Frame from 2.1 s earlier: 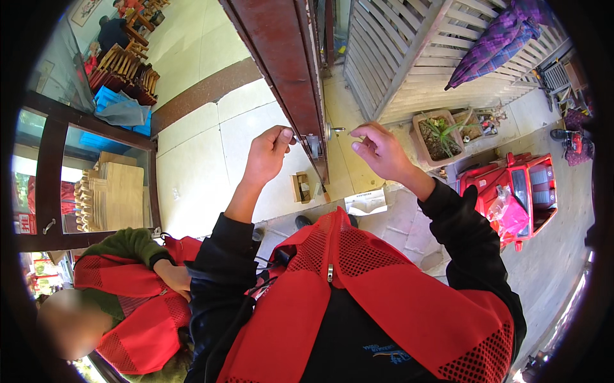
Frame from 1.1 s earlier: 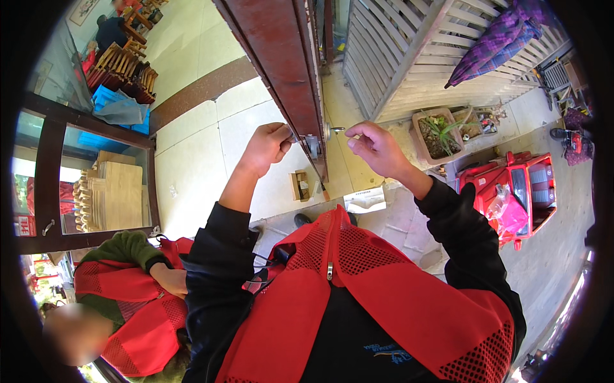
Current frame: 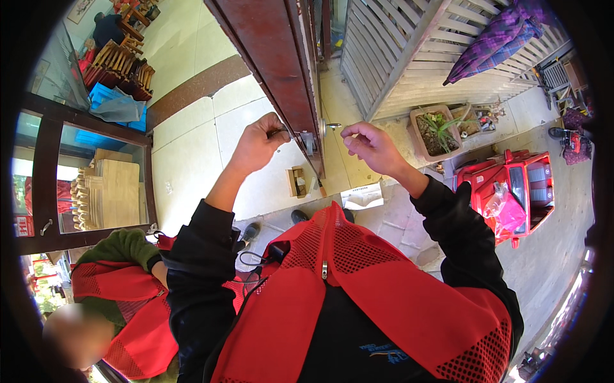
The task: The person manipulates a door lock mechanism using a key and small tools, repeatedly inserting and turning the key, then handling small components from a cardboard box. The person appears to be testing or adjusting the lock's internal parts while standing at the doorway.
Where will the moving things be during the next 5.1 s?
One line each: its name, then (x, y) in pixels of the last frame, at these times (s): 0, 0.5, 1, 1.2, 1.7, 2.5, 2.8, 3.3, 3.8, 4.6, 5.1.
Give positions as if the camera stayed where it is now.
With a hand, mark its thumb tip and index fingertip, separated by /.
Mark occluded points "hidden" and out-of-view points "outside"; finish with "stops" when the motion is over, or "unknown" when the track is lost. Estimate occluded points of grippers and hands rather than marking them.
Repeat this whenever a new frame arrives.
dark red door with glass panel: (278, 67) (278, 67) (278, 67) (278, 67) (278, 67) (287, 62) (303, 58) (306, 82) (304, 75) (318, 89) (300, 89)
single silver key: (334, 125) (334, 125) (334, 125) (334, 125) (334, 125) (329, 127) (327, 128) (325, 127) (329, 132) (341, 142) (323, 134)
bunch of metal keys: (282, 131) (279, 135) (285, 134) (279, 132) (278, 144) hidden hidden hidden hidden hidden hidden
left hand: (287, 133)/(281, 135) (278, 121)/(287, 139) (282, 129)/(282, 136) (283, 133)/(278, 133) (281, 127)/(284, 137) (287, 141)/(283, 122) (293, 152)/(281, 146) (308, 142)/(300, 134) (311, 149)/(301, 138) (328, 153)/(300, 149) (314, 145)/(284, 142)
right hand: (346, 142)/(344, 137) (345, 143)/(343, 138) (349, 147)/(347, 143) (348, 147)/(347, 143) (346, 148)/(345, 145) (336, 120)/(333, 136) (329, 125)/(332, 139) (327, 127)/(328, 135) (330, 130)/(330, 138) (342, 145)/(349, 153) (329, 138)/(337, 136)

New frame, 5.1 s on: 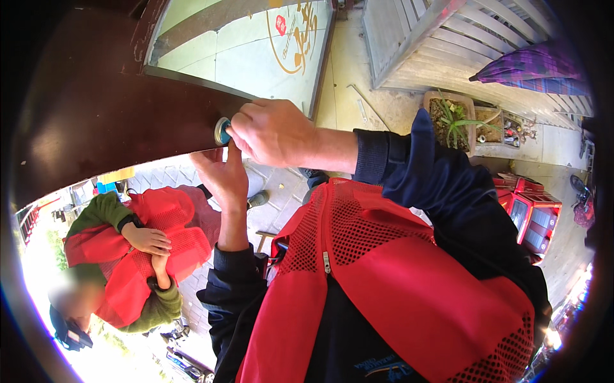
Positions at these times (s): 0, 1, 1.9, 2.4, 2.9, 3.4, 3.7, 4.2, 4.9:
dark red door with glass panel: (182, 91) (177, 58) (184, 59) (184, 62) (186, 69) (185, 62) stops
single silver key: (230, 130) hidden (212, 101) (213, 108) (222, 112) (231, 115) (226, 118) stops
left hand: (233, 135)/(203, 128) (221, 111)/(198, 100) (193, 118)/(186, 101) (193, 123)/(186, 106) (198, 126)/(183, 109) (206, 130)/(191, 105) (205, 131)/(192, 109) (206, 130)/(193, 111) (189, 131)/(192, 113)
right hand: (237, 136)/(250, 133) (207, 97)/(222, 116) (209, 112)/(225, 100) (213, 120)/(229, 106) (211, 123)/(224, 123) (237, 107)/(248, 117) (232, 126)/(244, 125) (223, 123)/(238, 126) (231, 117)/(243, 127)

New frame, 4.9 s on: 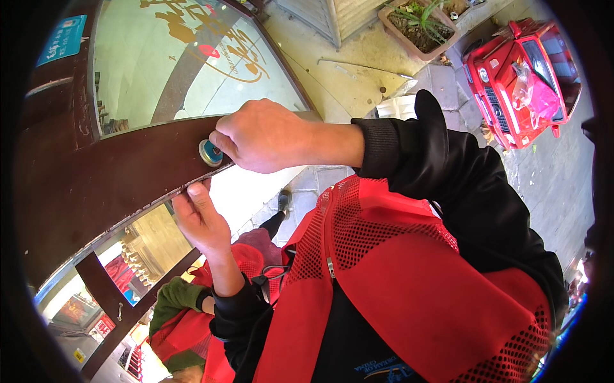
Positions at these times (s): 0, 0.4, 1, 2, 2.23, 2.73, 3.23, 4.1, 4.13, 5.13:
dark red door with glass panel: (149, 129) (146, 126) (143, 124) (139, 125) (137, 125) (134, 125) stops
single silver key: (217, 150) (226, 145) (223, 146) (226, 144) (223, 147) (221, 151) (223, 146) (229, 144) (228, 144) (216, 149)
left hand: (192, 185)/(187, 168) (185, 187)/(187, 168) stops
right hand: (220, 142)/(240, 144) (228, 133)/(238, 153) (222, 136)/(246, 141) (219, 138)/(238, 151) (222, 140)/(232, 142) (243, 153)/(234, 146) (225, 155)/(228, 149) (239, 146)/(237, 137) (238, 141)/(239, 132) (241, 152)/(238, 146)

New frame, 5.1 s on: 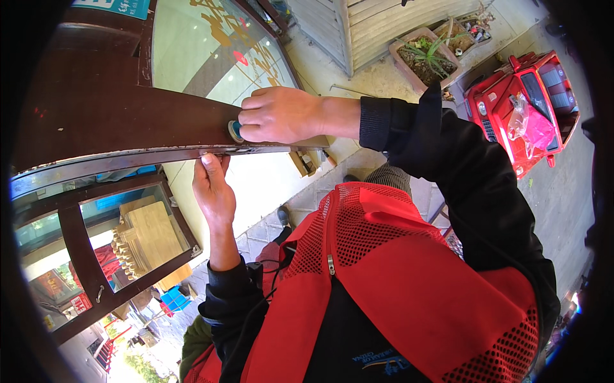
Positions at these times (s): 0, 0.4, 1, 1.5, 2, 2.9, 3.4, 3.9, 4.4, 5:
dark red door with glass panel: (173, 94) (173, 94) (173, 93) (168, 91) (206, 89) (213, 84) (213, 85) (212, 83) (211, 88) (206, 86)
bunch of metal keys: hidden hidden hidden (211, 159) (221, 153) (222, 142) (212, 148) (220, 138) (223, 140) (214, 145)
left hand: (204, 155)/(217, 147) (204, 154)/(216, 147) (204, 155)/(215, 145) (195, 162)/(211, 146) (205, 137)/(223, 144) (213, 140)/(228, 144) (209, 149)/(215, 144) (205, 131)/(220, 133) (214, 135)/(225, 138) (211, 146)/(217, 140)
right hand: (258, 135)/(257, 129) (261, 133)/(267, 126) (250, 133)/(266, 126) (247, 139)/(240, 118) (250, 135)/(248, 114) (251, 133)/(249, 116) stops

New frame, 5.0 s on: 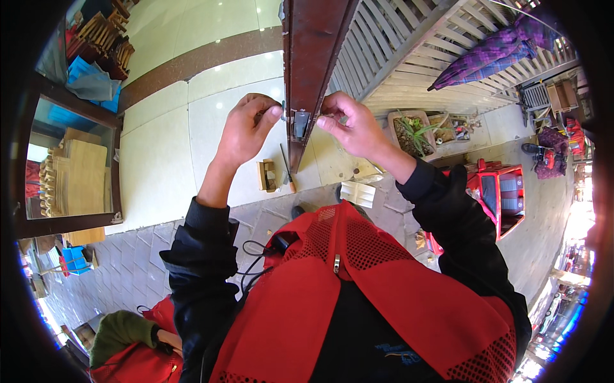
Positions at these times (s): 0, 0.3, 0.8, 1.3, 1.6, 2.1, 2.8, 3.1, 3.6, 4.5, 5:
dark red door with glass panel: (311, 57) (311, 59) (310, 59) (309, 60) (308, 57) (309, 51) (312, 54) (308, 53) (286, 48) (277, 54) (294, 69)
left hand: (278, 108)/(275, 107) (272, 100)/(270, 116) (274, 106)/(275, 110) (275, 103)/(281, 106) (272, 114)/(275, 108) (275, 110)/(274, 115) (273, 112)/(271, 113) (265, 115)/(275, 107) (267, 104)/(271, 106) (300, 138)/(268, 130) (310, 122)/(269, 116)

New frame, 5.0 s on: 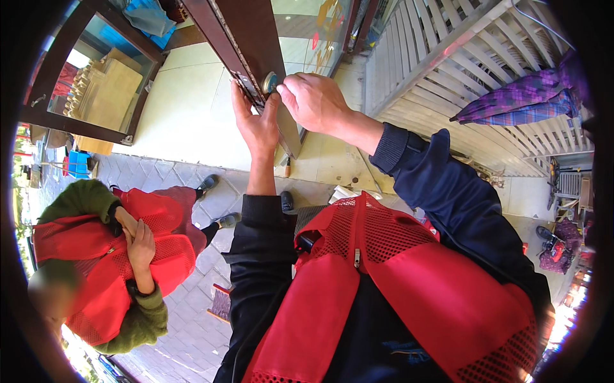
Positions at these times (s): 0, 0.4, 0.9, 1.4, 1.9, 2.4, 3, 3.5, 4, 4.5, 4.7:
left hand: (275, 96)/(239, 80) (278, 96)/(243, 80) (279, 97)/(247, 82) (278, 100)/(250, 87) (277, 99)/(250, 87) (276, 99)/(250, 87) (277, 100)/(251, 88) (277, 100)/(250, 85) (275, 101)/(253, 86) (276, 101)/(247, 86) (272, 105)/(237, 86)
right hand: (282, 90)/(293, 94) (288, 81)/(289, 92) (290, 83)/(284, 97) (281, 87)/(290, 95) (278, 86)/(287, 90) (285, 81)/(285, 99) (285, 93)/(291, 93) (286, 95)/(289, 93) (279, 90)/(288, 90) (280, 86)/(282, 96) (274, 90)/(285, 70)

